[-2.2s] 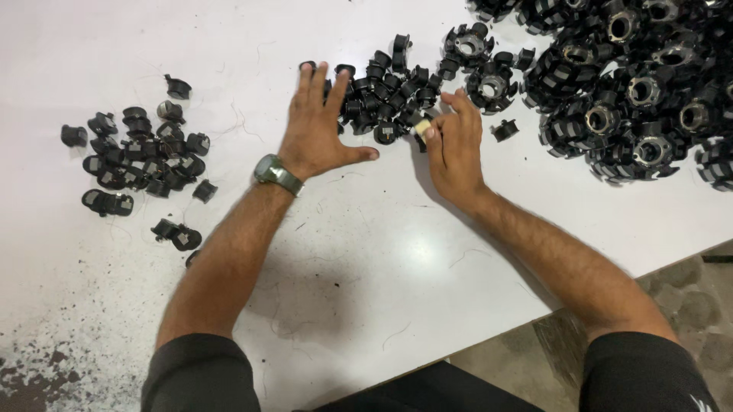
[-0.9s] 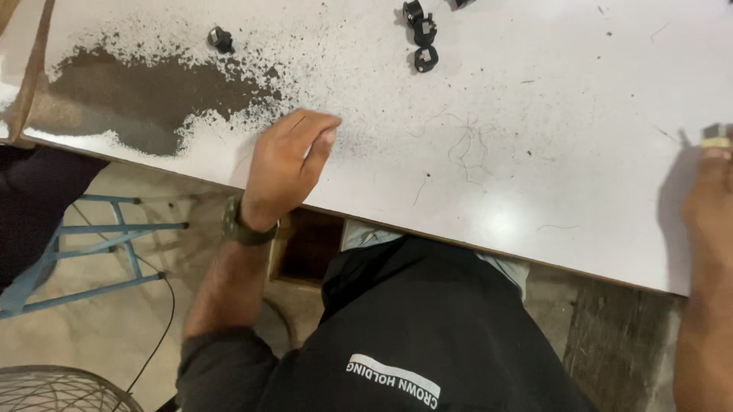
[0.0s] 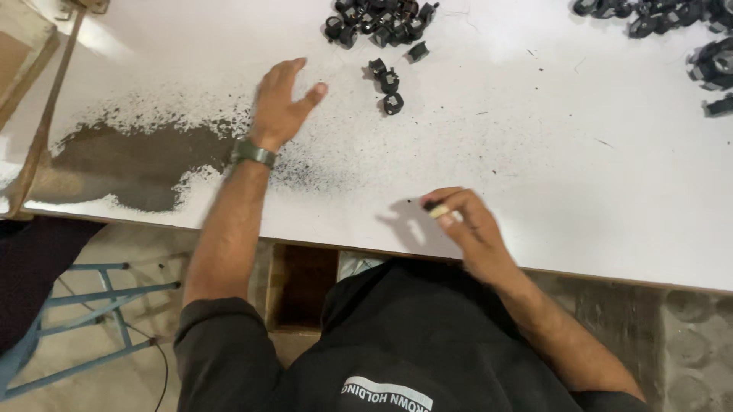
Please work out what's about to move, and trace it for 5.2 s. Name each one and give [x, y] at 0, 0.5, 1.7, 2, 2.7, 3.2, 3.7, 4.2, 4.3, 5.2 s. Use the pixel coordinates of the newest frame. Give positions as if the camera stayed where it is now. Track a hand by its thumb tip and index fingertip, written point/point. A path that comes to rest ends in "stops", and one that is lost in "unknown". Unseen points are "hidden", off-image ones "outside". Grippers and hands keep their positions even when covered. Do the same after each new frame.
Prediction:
small blade with taped handle: [436, 208] [516, 211] [485, 217] [484, 214] [478, 210] [476, 221] [477, 224] [476, 224] [478, 221] [467, 261]
black plastic bobbin: hidden hidden [441, 218] [437, 222] [444, 219] [451, 230] stops
black plastic bobbin: [418, 51] [434, 79] [454, 151] stops
left hand: [342, 73]/[313, 35] [462, 104]/[457, 68] [452, 233]/[438, 210] [443, 240]/[425, 198] [432, 229]/[444, 215] [438, 237]/[442, 229] [435, 242]/[439, 233] [439, 241]/[442, 233] [440, 243]/[442, 232] [441, 246]/[443, 239]
right hand: [440, 216]/[436, 215] [519, 219]/[520, 219] [493, 233]/[491, 223] [487, 227]/[498, 217] [468, 240]/[472, 218] [450, 244]/[468, 231] [452, 245]/[470, 232] [451, 244]/[470, 233] [454, 247]/[470, 232] [458, 254]/[463, 247]

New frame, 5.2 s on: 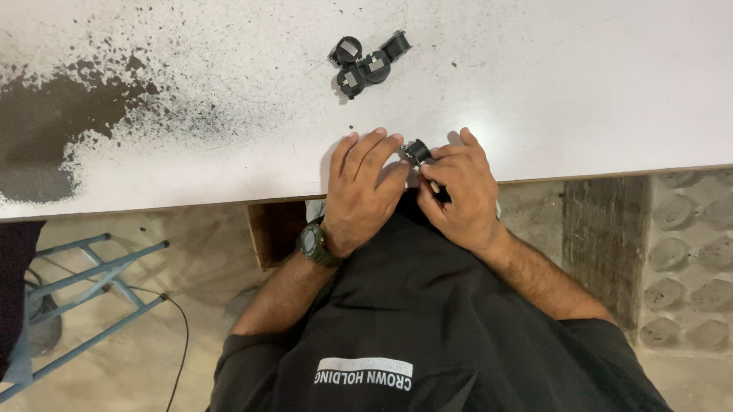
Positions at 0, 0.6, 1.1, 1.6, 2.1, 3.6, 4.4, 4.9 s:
small blade with taped handle: [433, 184] [436, 189] [440, 157] [444, 124] [433, 134] [424, 179] [476, 131] [438, 130]
black plastic bobbin: [417, 151] [414, 151] [416, 152] [416, 151] [418, 157] [418, 160] [460, 108] [483, 99]
black plastic bobbin: [350, 80] [350, 80] [350, 80] [350, 80] [350, 80] [350, 80] [350, 80] [412, 148]
left hand: [401, 172]/[402, 165] [400, 165]/[399, 161] [402, 168]/[404, 159] [388, 161]/[409, 124] [395, 167]/[396, 158] [400, 172]/[394, 170] [369, 94]/[329, 77] [403, 163]/[408, 139]
right hand: [423, 176]/[426, 170] [425, 180]/[428, 177] [426, 175]/[422, 178] [421, 171]/[431, 139] [411, 174]/[424, 148] [427, 189]/[431, 181] [475, 143]/[479, 135] [422, 176]/[430, 143]

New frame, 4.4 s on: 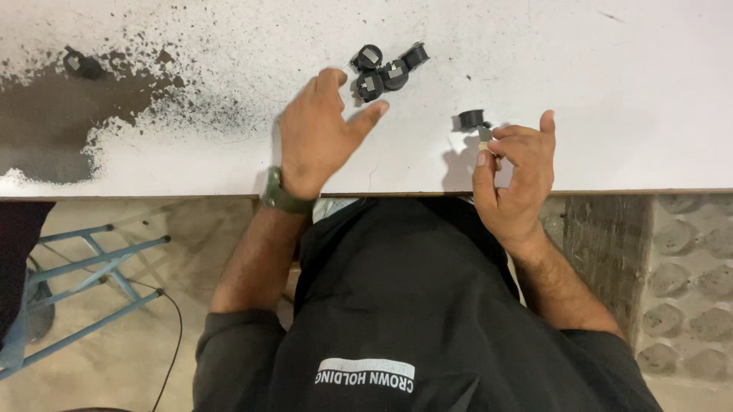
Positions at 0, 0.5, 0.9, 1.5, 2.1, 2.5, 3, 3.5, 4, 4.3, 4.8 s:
small blade with taped handle: [486, 142] [449, 139] [450, 147] [453, 143] [448, 148] [463, 160] [443, 192] [439, 194] [444, 173] [448, 161] [453, 139]
black plastic bobbin: [472, 119] [495, 111] stops
black plastic bobbin: [369, 85] [424, 154] stops
left hand: [385, 101]/[347, 83] [413, 168]/[420, 146] [434, 180]/[440, 165] [427, 183]/[437, 150] [428, 178]/[430, 169] [417, 191]/[412, 174] [412, 175]/[411, 169] [415, 172]/[415, 169] [410, 171]/[409, 169] [409, 173]/[410, 168] [414, 179]/[403, 156]
right hand: [484, 154]/[489, 146] [430, 183]/[440, 152] [433, 182]/[444, 158] [432, 179]/[444, 153] [432, 177]/[445, 160] [446, 177]/[449, 170] [433, 183]/[437, 178] [427, 185]/[433, 182] [429, 188]/[432, 189] [431, 183]/[430, 187] [434, 179]/[444, 155]

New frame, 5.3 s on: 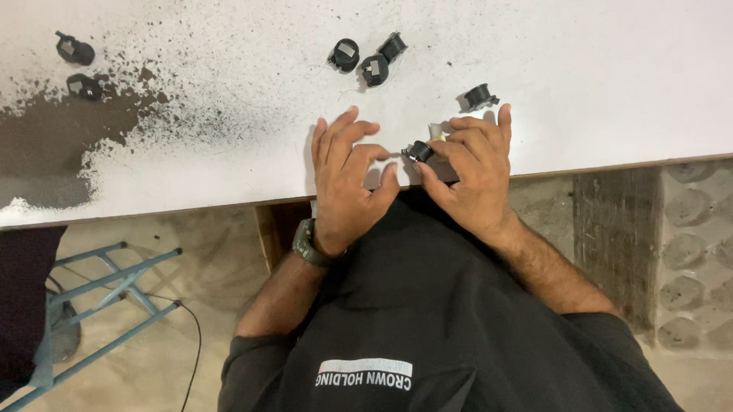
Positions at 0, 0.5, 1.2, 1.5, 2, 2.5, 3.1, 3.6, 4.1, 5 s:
small blade with taped handle: [438, 133] [429, 141] [429, 141] [429, 140] [429, 141] [438, 190] [472, 135] [455, 137] [439, 136] [437, 186]
black plastic bobbin: [419, 151] [414, 162] [415, 161] [414, 160] [415, 161] [420, 163] [461, 117] [473, 115] [486, 95] [486, 95]
black plastic bobbin: [373, 70] [373, 70] [373, 70] [373, 70] [373, 70] [373, 70] [373, 70] [412, 123] [418, 154] [414, 152]
left hand: [393, 173]/[386, 157] [400, 167]/[397, 166] [394, 171]/[393, 164] [392, 175]/[394, 172] [391, 168]/[390, 162] [408, 176]/[401, 171] [394, 120]/[366, 115] [409, 138]/[414, 109] [403, 171]/[407, 160] [400, 172]/[400, 170]
right hand: [421, 166]/[432, 147] [415, 176]/[423, 154] [413, 176]/[424, 156] [411, 175]/[423, 155] [416, 175]/[427, 156] [429, 185]/[434, 181] [469, 144]/[476, 137] [457, 159]/[447, 147] [420, 170]/[428, 146] [427, 179]/[428, 174]

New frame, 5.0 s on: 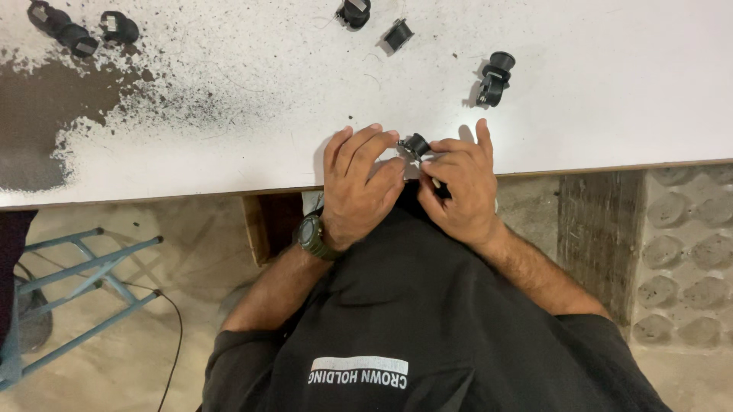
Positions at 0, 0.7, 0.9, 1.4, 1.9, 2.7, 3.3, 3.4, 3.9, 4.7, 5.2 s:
small blade with taped handle: [435, 181] [436, 191] [434, 183] [431, 160] [435, 127] [430, 129] [433, 127] [432, 127] [434, 127] [431, 184] [462, 141]
black plastic bobbin: [416, 145] [413, 146] [413, 145] [412, 143] [414, 151] [408, 153] [409, 151] [411, 150] [411, 150] [413, 152] [467, 82]
left hand: [398, 166]/[399, 164] [398, 162]/[396, 156] [399, 162]/[398, 158] [397, 159]/[383, 126] [388, 155]/[389, 149] [384, 158]/[384, 148] [353, 165]/[347, 136] [385, 173]/[382, 137] [391, 161]/[385, 157] [396, 166]/[393, 162] [407, 68]/[372, 37]
right hand: [425, 174]/[426, 169] [424, 175]/[428, 177] [423, 174]/[424, 175] [433, 164]/[424, 159] [415, 165]/[425, 142] [407, 171]/[416, 145] [414, 166]/[420, 144] [414, 168]/[420, 144] [416, 167]/[423, 142] [421, 173]/[422, 171] [462, 147]/[461, 142]

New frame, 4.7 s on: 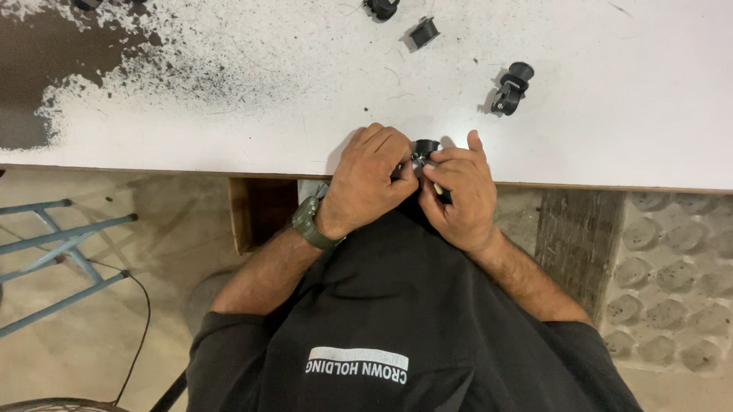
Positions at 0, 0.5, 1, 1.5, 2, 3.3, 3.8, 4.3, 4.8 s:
small blade with taped handle: [436, 185] [473, 146] [445, 126] [442, 123] [458, 129] [435, 176] hidden hidden hidden
black plastic bobbin: [424, 151] [485, 87] stops
black plastic bobbin: [424, 32] [424, 32] [419, 138] [424, 148] [421, 143] [423, 141] [421, 141] [426, 136] [423, 142]
left hand: [403, 164]/[403, 159] [425, 67]/[394, 32] [417, 166]/[407, 140] [426, 138]/[417, 117] [399, 177]/[388, 158] [404, 154]/[404, 150] [405, 159]/[405, 147] [393, 131]/[391, 104] [403, 143]/[406, 137]
right hand: [427, 174]/[430, 172] [471, 152]/[473, 147] [435, 165]/[432, 134] [418, 158]/[430, 133] [430, 165]/[442, 142] [427, 166]/[432, 162] [427, 166]/[430, 168] [442, 154]/[441, 144] [422, 159]/[434, 139]

